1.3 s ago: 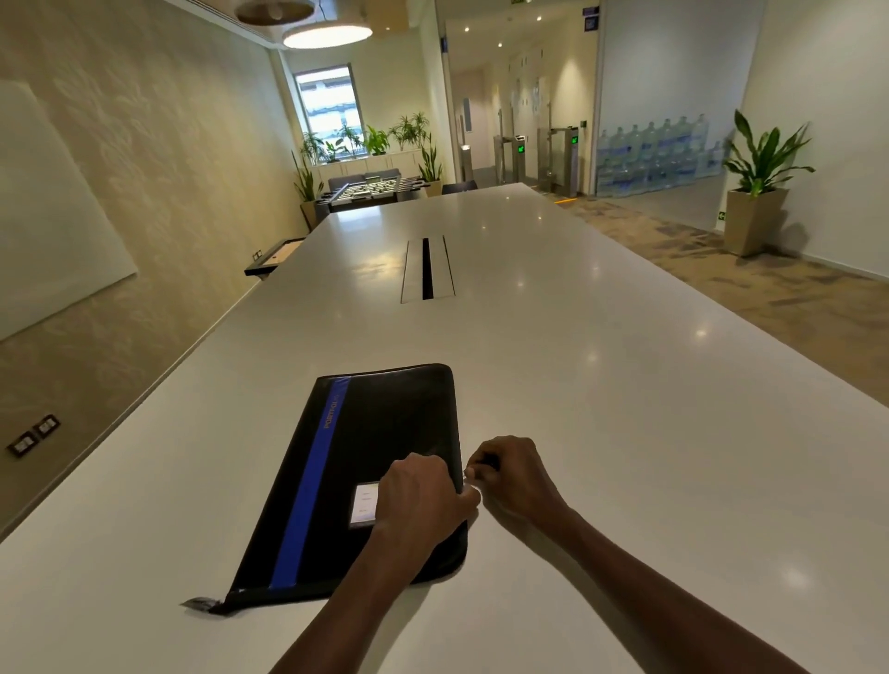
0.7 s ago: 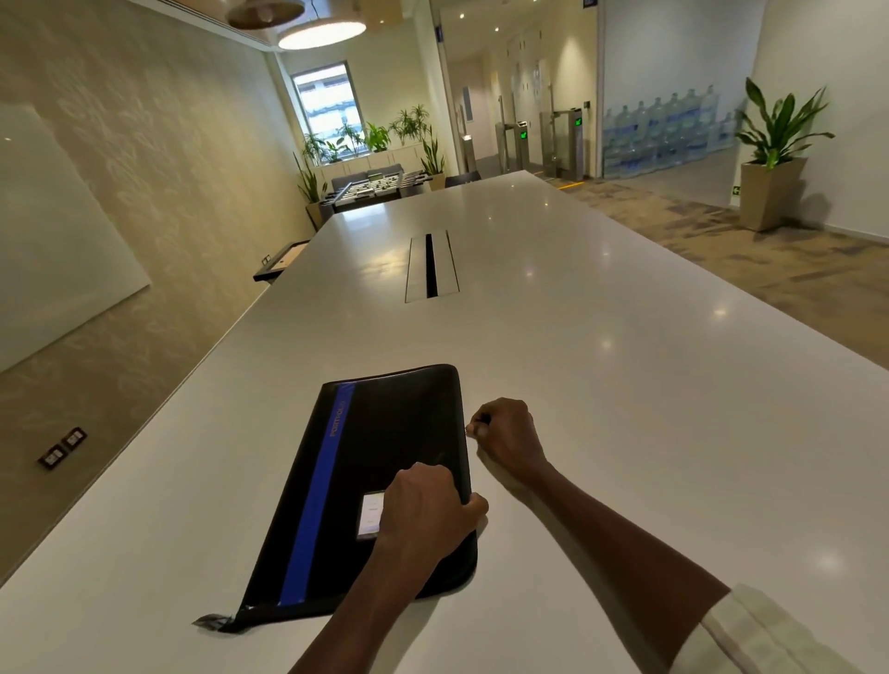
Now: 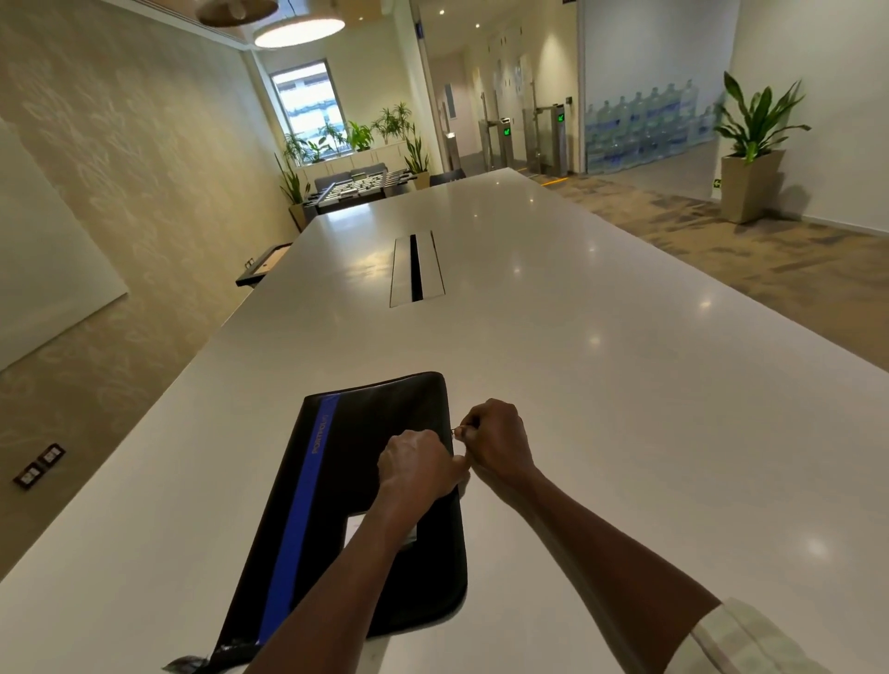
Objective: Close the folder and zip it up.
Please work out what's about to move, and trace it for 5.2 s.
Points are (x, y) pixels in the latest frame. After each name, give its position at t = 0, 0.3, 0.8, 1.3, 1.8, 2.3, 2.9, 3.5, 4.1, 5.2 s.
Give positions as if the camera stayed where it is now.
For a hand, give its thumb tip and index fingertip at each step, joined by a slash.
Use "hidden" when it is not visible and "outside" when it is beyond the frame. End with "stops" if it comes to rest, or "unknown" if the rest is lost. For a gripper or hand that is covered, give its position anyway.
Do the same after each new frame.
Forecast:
black zip folder with blue stripe: (353, 500) (356, 497) (362, 496) (365, 492) (366, 488) (374, 491) (375, 485) (376, 490) (373, 486) (366, 490)
left hand: (460, 453)/(431, 464) (458, 458)/(436, 465) (456, 435)/(428, 429) (453, 405)/(435, 425) (452, 415)/(431, 424) (441, 370)/(435, 372) (449, 367)/(437, 360) (433, 360)/(422, 355) (394, 367)/(394, 365) (339, 388)/(328, 377)
right hand: (460, 432)/(460, 438) (460, 409)/(460, 417) (458, 395)/(455, 400) (462, 389)/(460, 394) (454, 374)/(448, 379) (462, 376)/(446, 372) (442, 365)/(458, 380) (436, 375)/(458, 389) stops

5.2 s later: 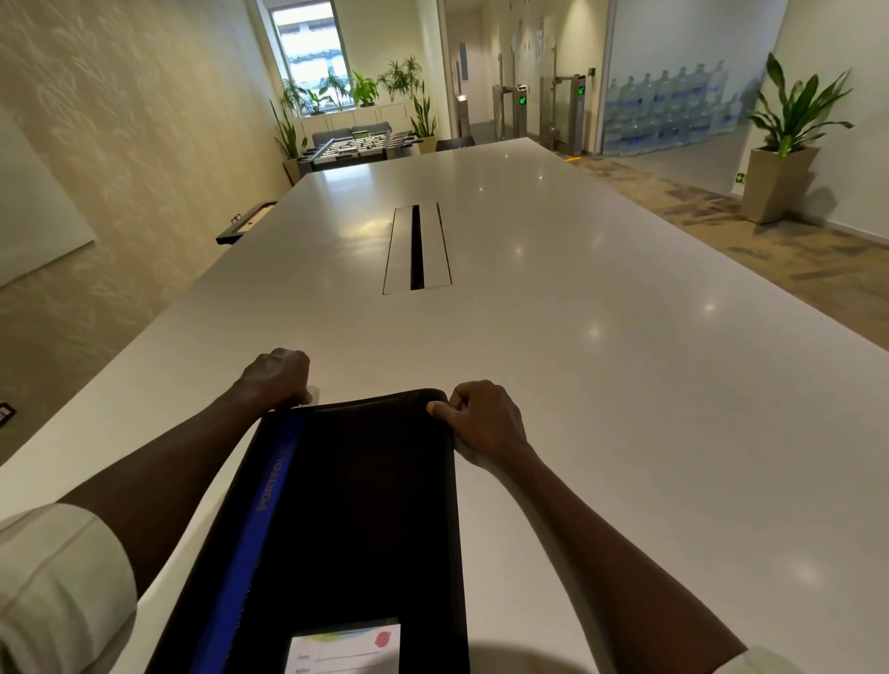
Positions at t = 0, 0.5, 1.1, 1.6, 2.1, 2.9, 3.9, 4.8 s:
black zip folder with blue stripe: (331, 556) (330, 556) (332, 559) (331, 566) (314, 597) (286, 617) outside outside
left hand: (307, 403)/(293, 388) (285, 402)/(276, 405) (272, 399)/(264, 404) (256, 461)/(252, 447) (200, 612)/(194, 577) outside outside outside
right hand: (433, 402)/(462, 421) (434, 403)/(462, 423) (434, 404)/(462, 425) (420, 425)/(449, 408) (415, 565)/(440, 507) (402, 637)/(447, 663) outside outside

